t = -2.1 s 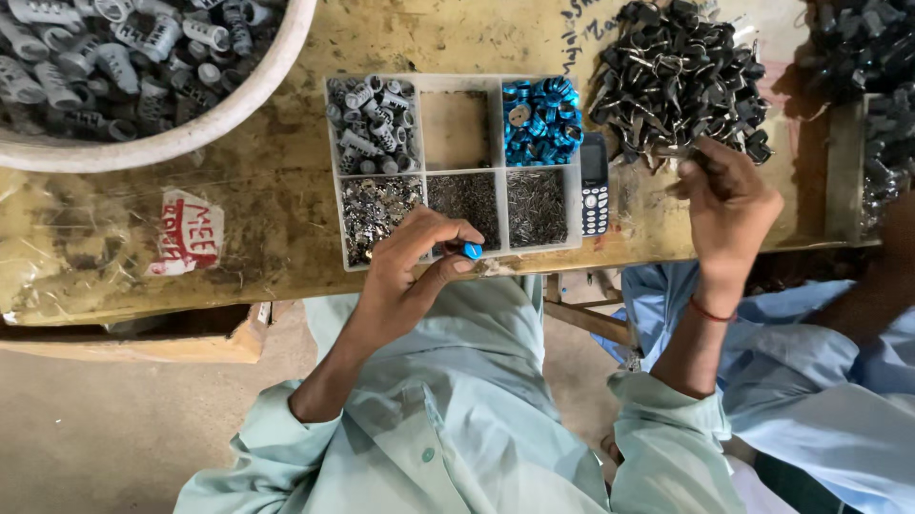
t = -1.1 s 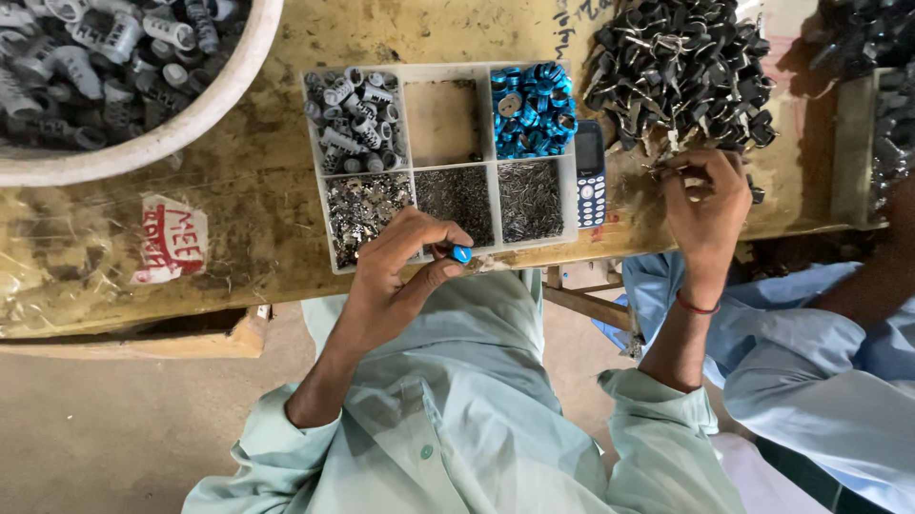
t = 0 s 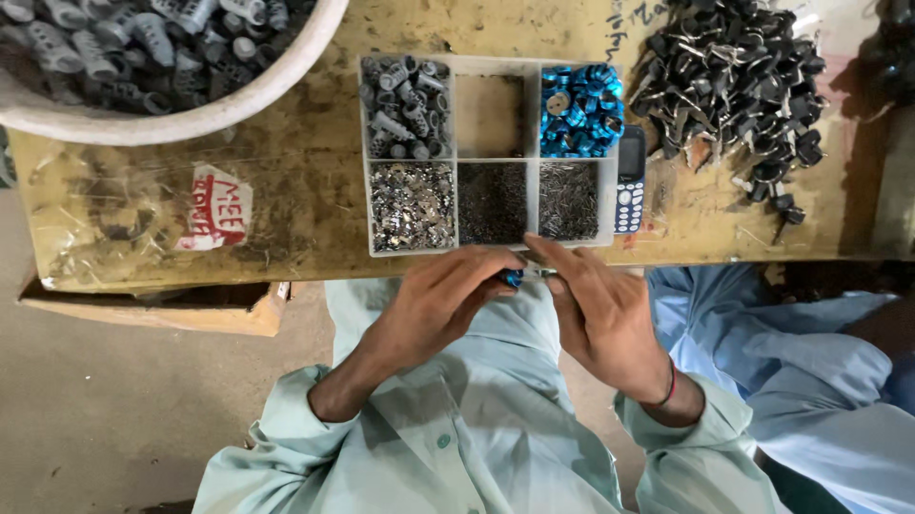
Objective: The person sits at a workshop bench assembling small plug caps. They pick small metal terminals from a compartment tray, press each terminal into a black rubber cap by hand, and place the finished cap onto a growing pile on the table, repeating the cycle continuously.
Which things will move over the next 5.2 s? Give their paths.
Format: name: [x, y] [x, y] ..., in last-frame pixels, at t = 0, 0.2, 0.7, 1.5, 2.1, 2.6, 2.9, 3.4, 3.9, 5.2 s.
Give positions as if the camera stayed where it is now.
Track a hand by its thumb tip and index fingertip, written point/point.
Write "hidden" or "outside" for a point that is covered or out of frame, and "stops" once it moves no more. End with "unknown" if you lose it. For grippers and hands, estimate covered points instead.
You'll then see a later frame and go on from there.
grey lock barrel with blue cap: [510, 277] [519, 289] [685, 239] [672, 179] stops
pair of black-headed keys: [543, 271] [541, 292] [682, 246] [676, 220] stops
small metal terminal: hidden hidden hidden hidden [420, 207] [496, 217] [492, 216] [494, 217] [492, 215] [489, 228]
left hand: [505, 292]/[512, 261] [509, 303]/[519, 278] [500, 283]/[506, 234] [416, 229]/[410, 221] [415, 215]/[419, 196] [485, 222]/[487, 207] [480, 223]/[480, 205] [484, 220]/[484, 203] [481, 221]/[481, 204] [475, 232]/[480, 214]
right hand: [552, 281]/[542, 239] [552, 298]/[535, 243] [671, 271]/[699, 200] [506, 215]/[504, 201] [486, 213]/[491, 199] [514, 214]/[507, 215] [508, 217]/[501, 219] [509, 212]/[509, 214] [507, 214]/[509, 212] [510, 231]/[519, 209]

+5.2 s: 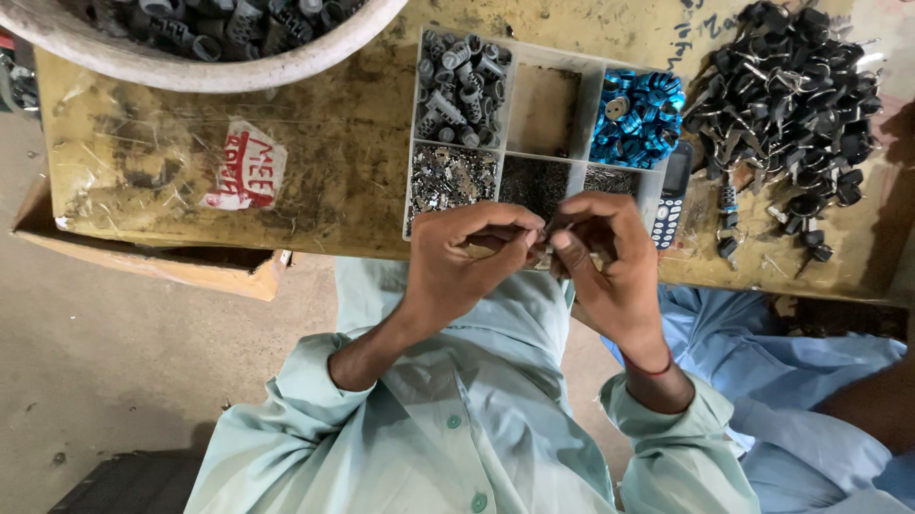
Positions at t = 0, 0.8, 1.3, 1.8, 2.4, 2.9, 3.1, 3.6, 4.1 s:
grey slotted lock barrel: hidden hidden hidden hidden hidden hidden [546, 235] [535, 259] [536, 257]
small metal terminal: [542, 233] [542, 252] [556, 249] [563, 259] [537, 263] [521, 242] [531, 239] hidden hidden
left hand: [527, 234]/[535, 217] [532, 254]/[540, 243] [546, 254]/[548, 242] [545, 264]/[552, 252] [524, 268]/[532, 259] [507, 241]/[515, 236] [523, 244]/[522, 245] [527, 255]/[516, 255] [526, 266]/[532, 255]
right hand: [558, 238]/[571, 216] [603, 227]/[611, 219] [629, 222]/[631, 222] [575, 261]/[573, 258] [564, 237]/[573, 201] [512, 141]/[523, 117] [554, 240]/[544, 213] [573, 291]/[547, 244] [623, 137]/[630, 112]

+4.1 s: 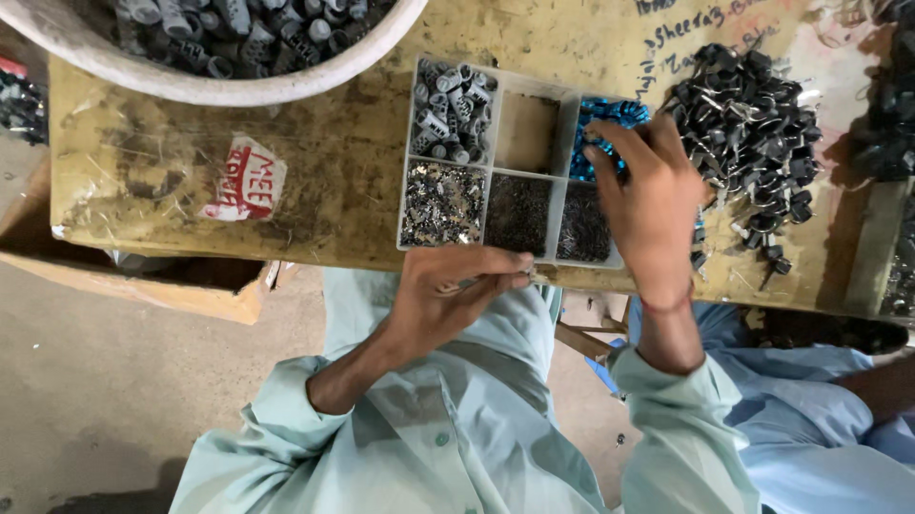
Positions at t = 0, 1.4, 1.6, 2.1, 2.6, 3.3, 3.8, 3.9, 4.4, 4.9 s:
grey lock barrel with blue cap: [699, 226] [699, 226] [699, 226] [699, 226] [699, 226] [535, 231] hidden hidden hidden hidden
pair of black-headed keys: [698, 260] [698, 260] [698, 260] [698, 260] [700, 264] [548, 277] hidden hidden hidden hidden
grey slotted lock barrel: [523, 266] [544, 275] [539, 278] [530, 301] [529, 276] [521, 280] hidden hidden hidden hidden
shiny blue cap: hidden [570, 277] [549, 277] [540, 302] [541, 278] [532, 280] hidden hidden hidden hidden
left hand: [514, 275]/[520, 264] [510, 310]/[525, 297] [514, 311]/[526, 298] [526, 315]/[551, 285] [535, 282]/[546, 257] [524, 291]/[529, 266] [493, 302]/[497, 287] [467, 257]/[467, 241] [447, 229]/[440, 222] [467, 234]/[473, 220]
right hand: [601, 158]/[606, 135] [590, 278]/[572, 267] [568, 279]/[580, 271] [550, 305]/[555, 268] [692, 271]/[716, 250] [531, 306]/[564, 271] [646, 260]/[652, 200] [627, 222]/[627, 180] [520, 237]/[528, 219] [530, 221]/[533, 210]

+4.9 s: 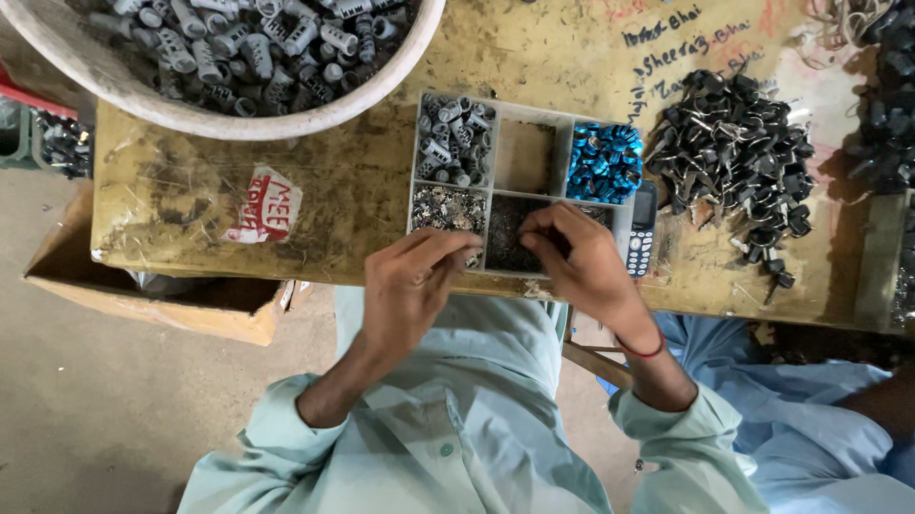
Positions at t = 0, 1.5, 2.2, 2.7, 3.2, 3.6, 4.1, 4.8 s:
grey slotted lock barrel: hidden hidden hidden hidden hidden [507, 184] [515, 279] [504, 281]
small metal terminal: [478, 248] [523, 279] [524, 265] [527, 279] [509, 297] [497, 286] [505, 280] hidden
left hand: [467, 253]/[473, 239] [510, 286]/[516, 274] [517, 270]/[519, 257] [511, 282]/[516, 276] [497, 299]/[508, 288] [489, 288]/[492, 285] [499, 285]/[492, 288] [501, 291]/[502, 273]
right hand: [528, 240]/[530, 229] [541, 281]/[534, 260] [563, 272]/[575, 251] [534, 283]/[541, 276] [519, 298]/[521, 262] [492, 201]/[506, 173] [525, 276]/[510, 256] [574, 256]/[564, 239]

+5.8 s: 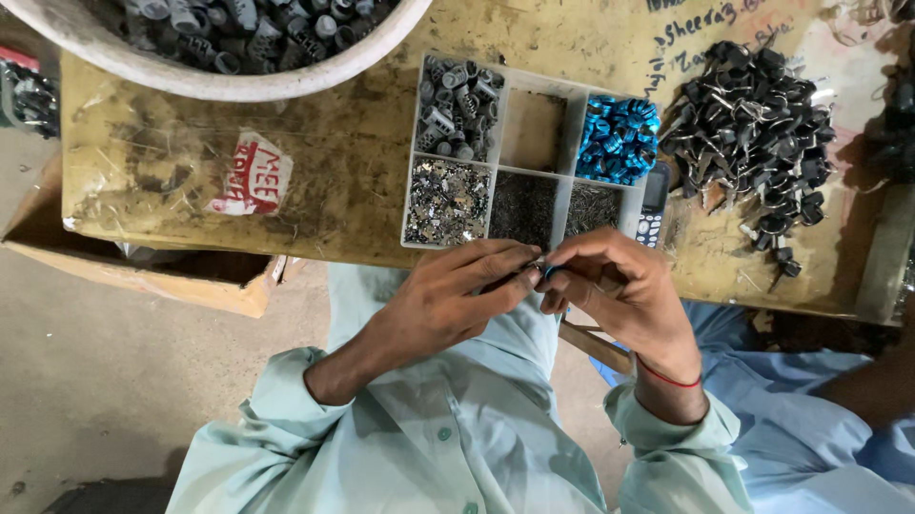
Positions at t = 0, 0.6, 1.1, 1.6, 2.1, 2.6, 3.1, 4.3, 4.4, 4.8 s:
grey slotted lock barrel: [536, 267] [529, 277] [520, 259] [511, 243] [517, 253] [515, 275] [523, 275] [659, 235] [670, 232] [670, 232]
shiny blue cap: [549, 270] [538, 275] [530, 260] [524, 246] [528, 254] [526, 276] [533, 274] [661, 248] [672, 246] [672, 246]
pair of black-headed keys: hidden hidden hidden hidden [759, 204] [557, 279] [552, 277] [659, 267] [667, 266] [667, 266]
left hand: [499, 293]/[527, 278] [497, 308]/[531, 280] [520, 316]/[544, 285] [515, 250]/[529, 227] [517, 261]/[535, 238] [508, 286]/[528, 256] [525, 290]/[537, 262] [462, 233]/[461, 219] [441, 227]/[444, 214] [448, 224]/[445, 215]
right hand: [562, 280]/[555, 260] [548, 276]/[556, 272] [544, 302]/[559, 280] [693, 161]/[704, 131] [789, 201]/[787, 196] [574, 280]/[585, 268] [572, 284]/[563, 262] [699, 250]/[703, 212] [695, 242]/[693, 222] [532, 229]/[530, 217]

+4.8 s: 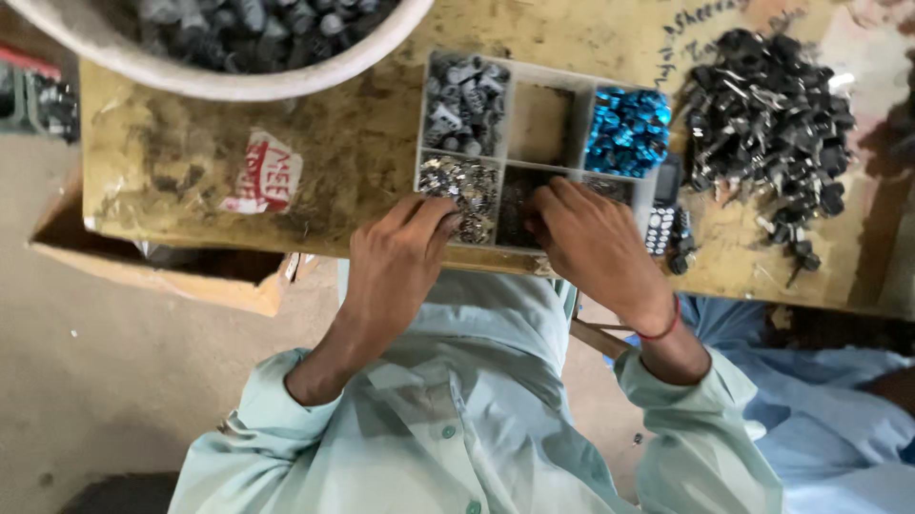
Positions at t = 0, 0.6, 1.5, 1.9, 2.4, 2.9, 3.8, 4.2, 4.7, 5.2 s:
small metal terminal: hidden [486, 229] [551, 255] [538, 262] [536, 252] [551, 274] [528, 278] [511, 287] [504, 282] hidden
left hand: [455, 220]/[452, 212] [477, 232]/[481, 220] [537, 259]/[544, 234] [529, 269]/[533, 252] [528, 253]/[529, 242] [540, 272]/[545, 265] [514, 282]/[521, 278] [501, 288]/[507, 281] [495, 275]/[496, 271] [518, 275]/[505, 277]
right hand: [540, 224]/[539, 212] [564, 218]/[559, 217] [561, 256]/[562, 246] [559, 258]/[559, 237] [607, 225]/[611, 214] [555, 283]/[563, 272] [555, 240]/[555, 221] [475, 95]/[480, 73] [525, 277]/[528, 236] [558, 279]/[539, 261]

